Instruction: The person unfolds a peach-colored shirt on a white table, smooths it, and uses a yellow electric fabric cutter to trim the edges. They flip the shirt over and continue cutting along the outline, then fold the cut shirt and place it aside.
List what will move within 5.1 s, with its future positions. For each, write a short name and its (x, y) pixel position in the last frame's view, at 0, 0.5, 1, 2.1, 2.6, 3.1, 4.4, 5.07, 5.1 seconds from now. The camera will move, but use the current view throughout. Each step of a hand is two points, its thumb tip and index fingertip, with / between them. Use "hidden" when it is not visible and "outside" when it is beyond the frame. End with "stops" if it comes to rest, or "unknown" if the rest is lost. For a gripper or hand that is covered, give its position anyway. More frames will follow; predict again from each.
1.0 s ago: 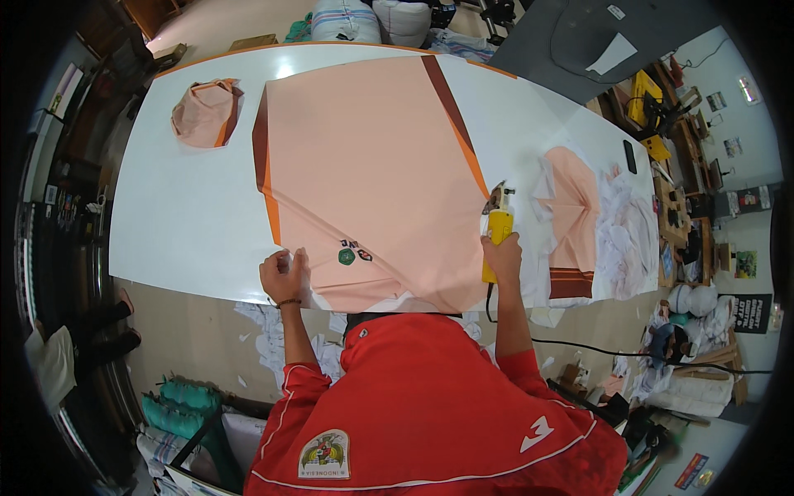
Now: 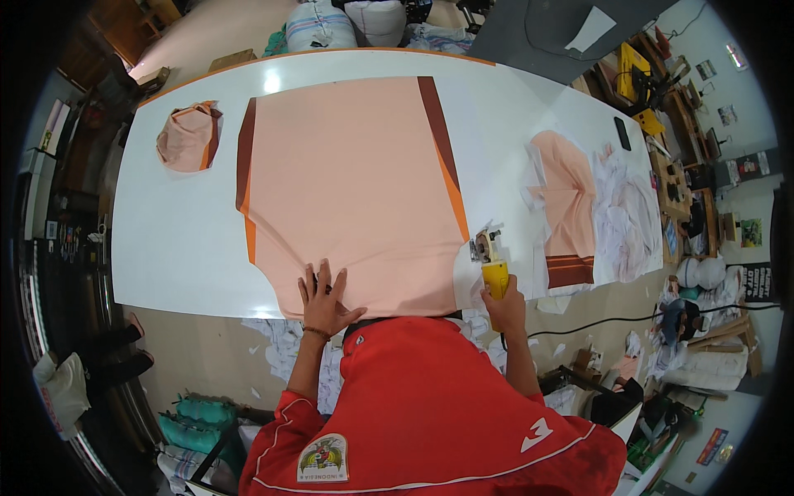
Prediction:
peach shirt panel with brown and orange side stripes: (351, 198) (352, 199) (348, 205) (343, 192) (343, 186) (344, 186) (215, 106) (190, 136) (190, 136)
yellow electric fabric cutter: (494, 273) (489, 266) (485, 233) (467, 131) (456, 93) (474, 150) (505, 251) (496, 253) (498, 255)
left hand: (364, 310)/(342, 270) (358, 302)/(340, 279) (356, 299)/(336, 274) (358, 296)/(335, 279) (356, 299)/(335, 284) (353, 285)/(323, 263) (164, 89)/(162, 86) (325, 237)/(309, 226) (325, 237)/(309, 226)
right hand: (485, 290)/(504, 279) (482, 285)/(501, 275) (479, 253)/(499, 240) (459, 148)/(479, 136) (448, 106)/(467, 98) (465, 162)/(480, 157) (500, 263)/(501, 259) (494, 269)/(498, 264) (494, 269)/(498, 264)

